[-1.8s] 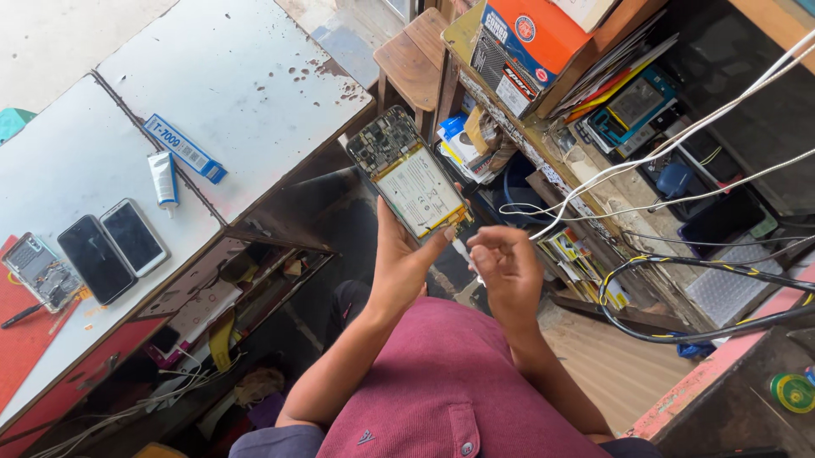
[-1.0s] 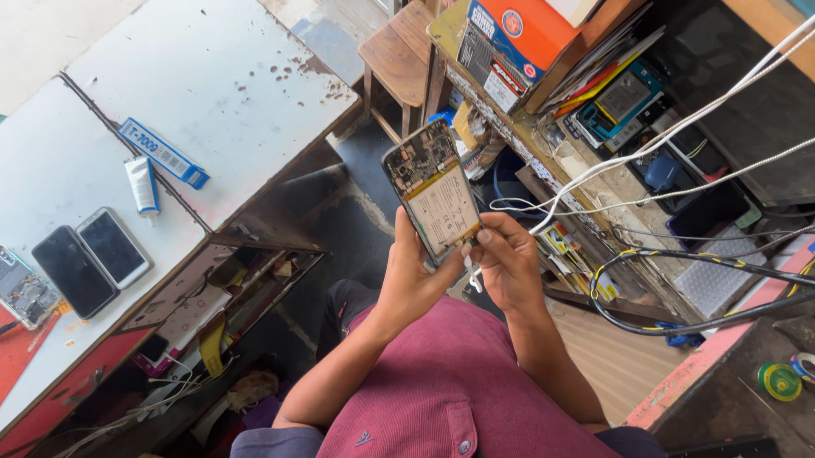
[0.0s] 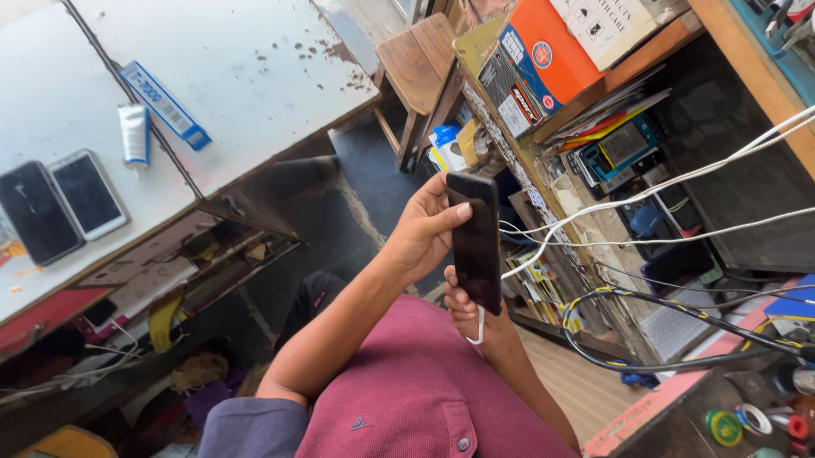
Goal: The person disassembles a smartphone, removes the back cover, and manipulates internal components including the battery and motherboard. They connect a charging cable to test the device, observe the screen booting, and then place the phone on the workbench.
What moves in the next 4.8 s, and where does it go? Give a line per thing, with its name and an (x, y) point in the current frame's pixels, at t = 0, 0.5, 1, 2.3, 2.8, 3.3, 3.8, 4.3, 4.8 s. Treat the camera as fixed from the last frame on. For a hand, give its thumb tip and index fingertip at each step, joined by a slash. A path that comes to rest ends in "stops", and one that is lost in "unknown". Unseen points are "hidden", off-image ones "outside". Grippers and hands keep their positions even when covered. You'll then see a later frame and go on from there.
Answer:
white charging cable: (545, 242) (551, 230) (555, 227) (552, 233) (554, 237) stops
left hand: (467, 208)/(469, 178) (471, 202)/(472, 175) (466, 199)/(469, 171) (455, 196)/(460, 179) stops

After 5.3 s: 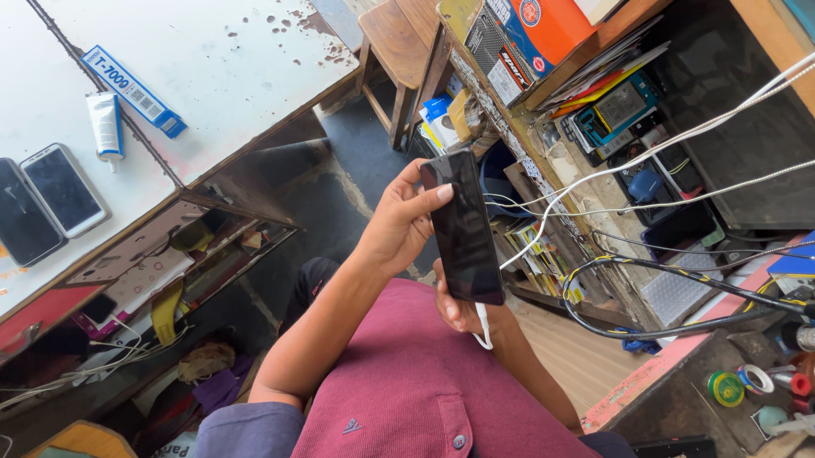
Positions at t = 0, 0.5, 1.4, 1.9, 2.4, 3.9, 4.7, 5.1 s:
opened Vivo smartphone: (463, 228) (475, 266) (468, 257) (453, 235) (445, 234) (129, 220) (140, 151) (137, 133)
white charging cable: (546, 214) (553, 210) (542, 212) (534, 213) (529, 214) (206, 267) (193, 205) (195, 191)
black smartphone: (22, 214) (22, 214) (22, 214) (22, 214) (22, 214) (22, 214) (22, 214) (27, 252)
white smartphone: (62, 190) (62, 190) (62, 190) (62, 190) (62, 190) (62, 190) (62, 190) (79, 228)
left hand: (445, 191)/(443, 168) (463, 235)/(453, 202) (455, 228)/(446, 195) (437, 204)/(428, 177) (423, 202)/(416, 180) (77, 225)/(77, 207) outside outside
right hand: (465, 264)/(442, 284) (478, 282)/(448, 306) (476, 279)/(447, 304) (456, 274)/(440, 294) (450, 273)/(436, 293) (167, 199)/(170, 251) (156, 126)/(146, 173) (158, 111)/(143, 153)

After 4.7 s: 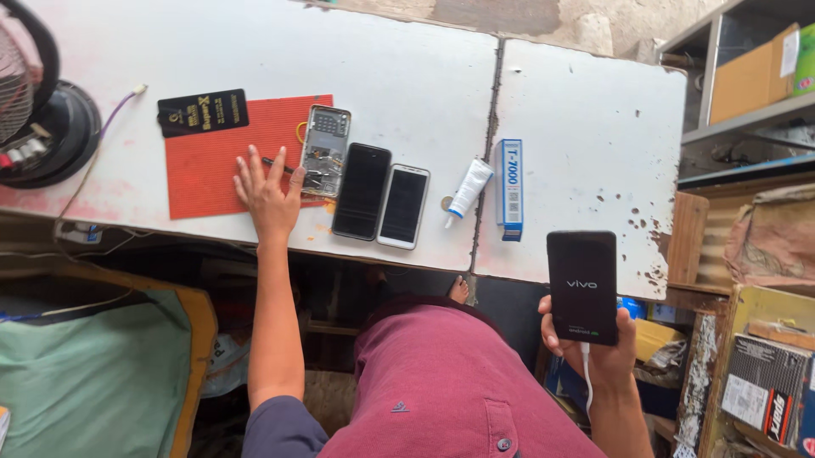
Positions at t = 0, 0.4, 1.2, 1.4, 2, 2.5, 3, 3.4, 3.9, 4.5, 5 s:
opened Vivo smartphone: (582, 288) (604, 286) (640, 287) (652, 288) (680, 293) (704, 303) (749, 317) (762, 337) (746, 333) (737, 329) (740, 330)
white charging cable: (588, 379) (619, 393) (654, 386) (666, 388) outside outside outside outside outside outside outside
red work mat: (242, 155) (276, 149) (374, 160) (409, 166) (505, 177) (567, 182) (637, 189) stops
black Super X screen protector: (202, 112) (245, 103) (340, 118) (374, 126) (471, 136) (528, 140) (569, 143) stops
phone back cover: (325, 151) (352, 147) (447, 154) (483, 160) (582, 173) (639, 180) (709, 186) stops
black tweezers: (283, 167) (316, 164) (414, 172) (449, 178) (552, 190) (610, 198) (684, 201) stops
black smartphone: (362, 191) (374, 190) (457, 200) (491, 203) (577, 217) (621, 225) (648, 215) (648, 215) (642, 238) (640, 247) (686, 241)
white smartphone: (404, 206) (416, 207) (497, 215) (529, 218) (611, 233) (651, 242) (657, 239) (658, 241) (630, 226) (632, 220) (676, 190)
white glue tube: (469, 190) (469, 190) (539, 193) (572, 197) (665, 209) (718, 219) (755, 220) stops
blue and white T-7000 box: (509, 188) (509, 188) (569, 185) (604, 190) (696, 202) (749, 212) (780, 216) stops
clear plastic film with orange print: (325, 207) (345, 206) (448, 211) hidden hidden hidden hidden hidden hidden hidden (701, 248)
small motherboard cover plate: (321, 174) (346, 163) (437, 172) (471, 176) (564, 189) (613, 195) (643, 198) (675, 202) stops
left hand: (303, 170)/(282, 150) (344, 177)/(314, 144) (438, 187)/(394, 152) (467, 193)/(423, 158) (543, 214)/(504, 171) (574, 224)/(540, 176) (607, 261)/(609, 187) (612, 293)/(682, 219) (581, 278)/(647, 204) (592, 245)/(638, 175) (621, 187)/(617, 161)
right hand: (634, 309)/(557, 293) (659, 315)/(579, 288) (697, 315)/(614, 287) (709, 317)/(624, 288) (741, 325)/(654, 293) (766, 339)/(673, 302) (809, 361)/(715, 315) outside/(714, 334) (803, 381)/(710, 330) (797, 374)/(705, 327) (795, 374)/(704, 326)

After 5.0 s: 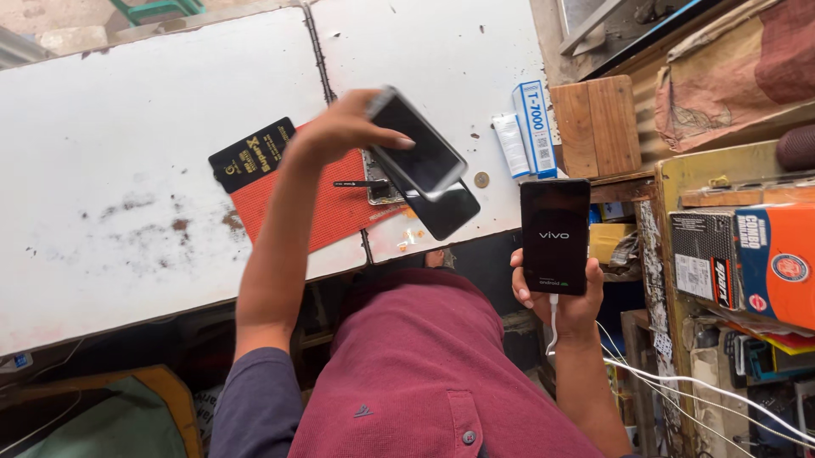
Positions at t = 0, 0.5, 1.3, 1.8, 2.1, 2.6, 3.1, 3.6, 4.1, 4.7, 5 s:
opened Vivo smartphone: (555, 237) (541, 229) (529, 233) (537, 237) (539, 239) (544, 237) (505, 234) (437, 212) (394, 217) (419, 179) (435, 177)
white charging cable: (621, 365) (616, 356) (603, 354) (605, 353) (604, 355) (613, 347) (599, 347) (567, 345) (541, 335) stops
red work mat: (325, 193) (325, 193) (325, 193) (336, 179) (366, 183) (379, 186) (379, 186) (379, 186) (369, 187) (385, 187) (394, 183)
black Super X screen protector: (255, 154) (255, 154) (255, 154) (273, 153) (303, 159) (311, 166) (311, 166) (311, 166) (304, 166) (315, 166) (303, 158)
phone back cover: (381, 168) (381, 168) (381, 168) (398, 149) (428, 156) (436, 152) (436, 152) (436, 152) (427, 153) (437, 151) (446, 147)
black tweezers: (360, 183) (360, 183) (360, 183) (384, 180) (414, 185) (421, 184) (421, 184) (417, 184) (412, 184) (408, 183) (415, 178)
black smartphone: (433, 193) (155, 263) (99, 275) stops
white smartphone: (415, 142) (94, 254) (86, 250) stops
white glue tube: (511, 146) (511, 146) (511, 146) (511, 146) (511, 146) (511, 146) (511, 146) (511, 146) (511, 146) (475, 144) (484, 139)
blue and white T-7000 box: (535, 130) (535, 130) (535, 130) (535, 130) (535, 130) (535, 130) (535, 130) (535, 130) (535, 130) (495, 131) (501, 127)
clear plastic film with orange print: (401, 225) (401, 225) (401, 225) (412, 205) (442, 206) (452, 204) (418, 117) (367, 60) stops
small motherboard cover plate: (390, 166) (390, 166) (390, 166) (403, 168) (433, 173) (440, 170) (440, 170) (438, 168) (436, 167) (444, 164) (449, 163)
left hand: (402, 147)/(397, 120) (87, 252)/(75, 239) (223, 200)/(186, 169) (395, 209)/(362, 171) (420, 211)/(390, 175) (446, 221)/(418, 200) (407, 138)/(399, 145) (330, 143)/(325, 140) (352, 200)/(345, 188) (367, 202)/(356, 187) (367, 198)/(349, 171)
right hand: (606, 260)/(530, 245) (592, 249)/(519, 237) (581, 256)/(511, 246) (588, 259)/(518, 244) (590, 262)/(519, 246) (595, 261)/(521, 249) (538, 260)/(497, 234) (469, 222)/(428, 223) (411, 244)/(411, 211) (429, 205)/(426, 189) (455, 191)/(433, 183)

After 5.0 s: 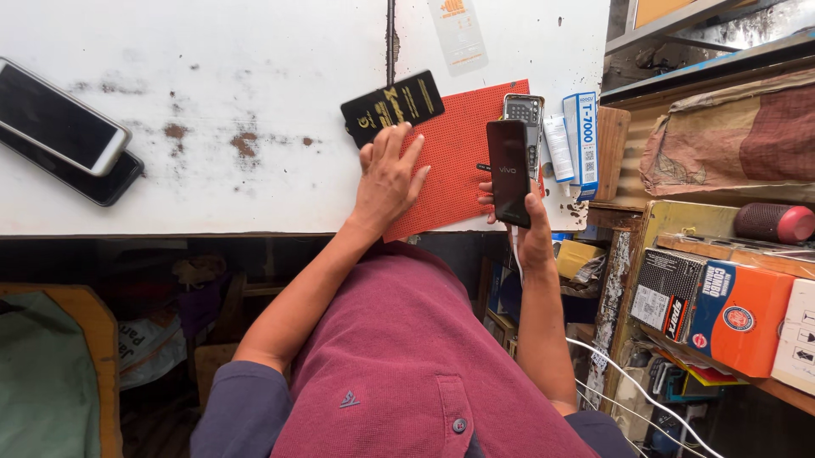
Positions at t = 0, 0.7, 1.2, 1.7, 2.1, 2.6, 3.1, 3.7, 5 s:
opened Vivo smartphone: (509, 173) (464, 187) (447, 183) (454, 175) (459, 171) (459, 171) (462, 171) (462, 169) (456, 169)
white charging cable: (599, 354) (590, 357) (545, 335) (548, 329) (587, 330) stops
black Super X screen protector: (392, 108) (371, 91) (358, 96) (365, 96) (370, 93) (368, 93) (370, 92) (366, 92) (362, 89)
black tweezers: (485, 167) (485, 167) (485, 167) (485, 167) (485, 167) (485, 167) (485, 167) (485, 167) (533, 158)
left hand: (426, 170)/(418, 137) (360, 125)/(349, 106) (343, 132)/(335, 116) (348, 132)/(340, 116) (357, 130)/(350, 115) (355, 129)/(348, 114) (356, 128)/(348, 113) (353, 129)/(346, 114) (349, 124)/(343, 114)
right hand: (532, 193)/(499, 177) (463, 220)/(482, 184) (437, 215)/(475, 181) (437, 204)/(477, 176) (445, 202)/(487, 174) (449, 204)/(487, 176) (452, 204)/(472, 177) (465, 205)/(483, 180) (520, 173)/(533, 146)

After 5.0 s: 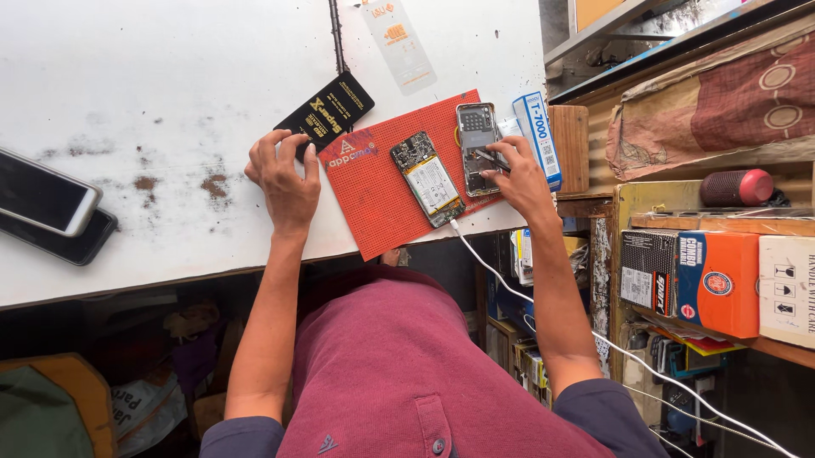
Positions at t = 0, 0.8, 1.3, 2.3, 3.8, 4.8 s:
black tweezers: (489, 158) (472, 170) (461, 178) (431, 128) (405, 128) hidden
small motherboard cover plate: (483, 164) (434, 223) (430, 185) (415, 152) (385, 154) hidden
left hand: (312, 150)/(305, 141) (431, 221)/(442, 197) (416, 188)/(408, 174) (402, 159)/(393, 148) (283, 291)/(283, 282) outside
right hand: (483, 173)/(490, 147) (447, 228)/(446, 223) (449, 184)/(449, 169) (427, 140)/(427, 128) (417, 138)/(411, 122) (222, 363)/(219, 360)

